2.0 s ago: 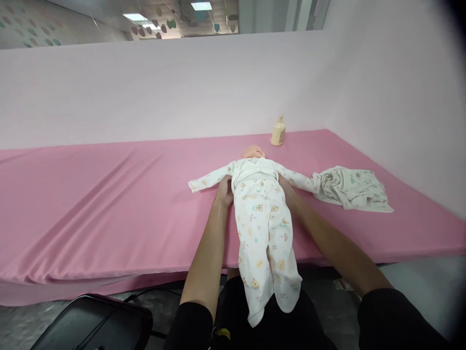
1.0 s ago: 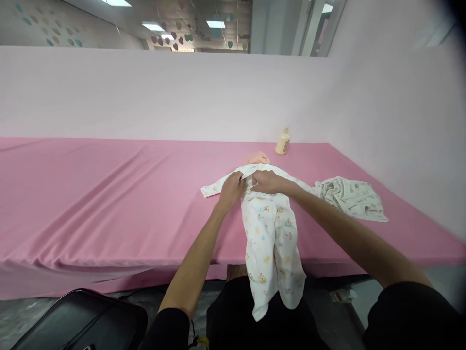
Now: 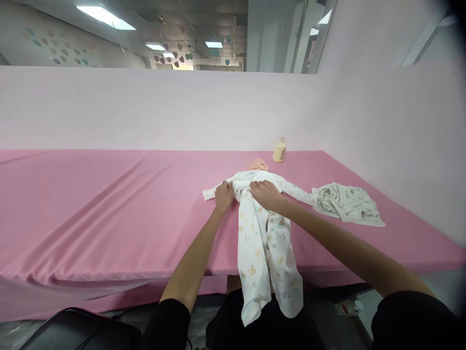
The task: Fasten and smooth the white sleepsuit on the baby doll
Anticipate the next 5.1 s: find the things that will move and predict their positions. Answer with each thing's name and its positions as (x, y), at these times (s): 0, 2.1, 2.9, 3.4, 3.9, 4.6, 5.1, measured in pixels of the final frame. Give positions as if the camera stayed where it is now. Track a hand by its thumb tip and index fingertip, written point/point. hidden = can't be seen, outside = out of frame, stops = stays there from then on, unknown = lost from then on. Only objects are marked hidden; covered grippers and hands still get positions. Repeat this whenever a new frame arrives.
baby doll in white patterned sleepsuit: (262, 212) (265, 207) (263, 203) (264, 201) (263, 203) (262, 204) (267, 204)
left hand: (232, 183)/(230, 191) (246, 175)/(254, 173) unknown
right hand: (253, 189)/(254, 191) (257, 177)/(257, 176) (284, 177)/(272, 176) (286, 175)/(272, 172) (283, 176)/(274, 179) (281, 177)/(272, 177) (283, 177)/(276, 180)

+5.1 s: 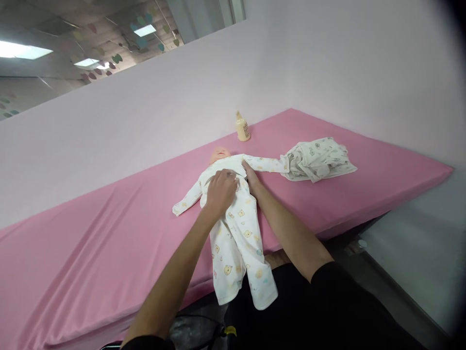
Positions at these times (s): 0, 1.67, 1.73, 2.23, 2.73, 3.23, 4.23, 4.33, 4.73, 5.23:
baby doll in white patterned sleepsuit: (232, 198) (231, 198) (231, 199) (231, 202) (232, 202) (232, 204) (234, 210) stops
left hand: (235, 181)/(237, 180) (223, 180)/(222, 175) (211, 186)/(209, 181) (211, 183)/(208, 186) (206, 178)/(207, 179) (203, 186)/(201, 180) (206, 220)/(201, 229) (206, 223)/(201, 232) (203, 209)/(204, 211) (211, 224)/(213, 225)

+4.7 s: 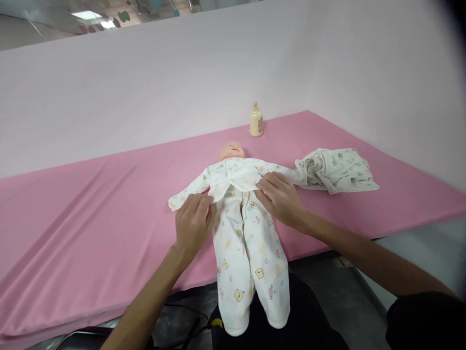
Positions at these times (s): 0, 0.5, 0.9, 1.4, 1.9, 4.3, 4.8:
baby doll in white patterned sleepsuit: (242, 208) (241, 211) (241, 215) (241, 212) (245, 217) (243, 212) (243, 212)
left hand: (211, 205)/(212, 207) (220, 224)/(222, 225) (201, 197)/(208, 199) (227, 178)/(224, 168) (222, 187)/(220, 175) outside outside
right hand: (260, 190)/(259, 196) (263, 214)/(267, 218) (270, 182)/(270, 189) (228, 168)/(232, 165) (226, 173)/(227, 169) (286, 230)/(277, 218) (286, 230)/(277, 218)

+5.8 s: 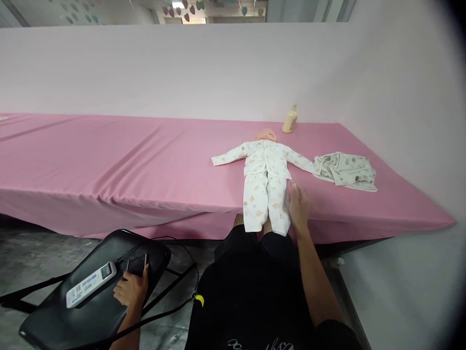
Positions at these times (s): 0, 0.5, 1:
left hand: (148, 266)/(129, 275) (166, 230)/(158, 226) (209, 206)/(204, 197)

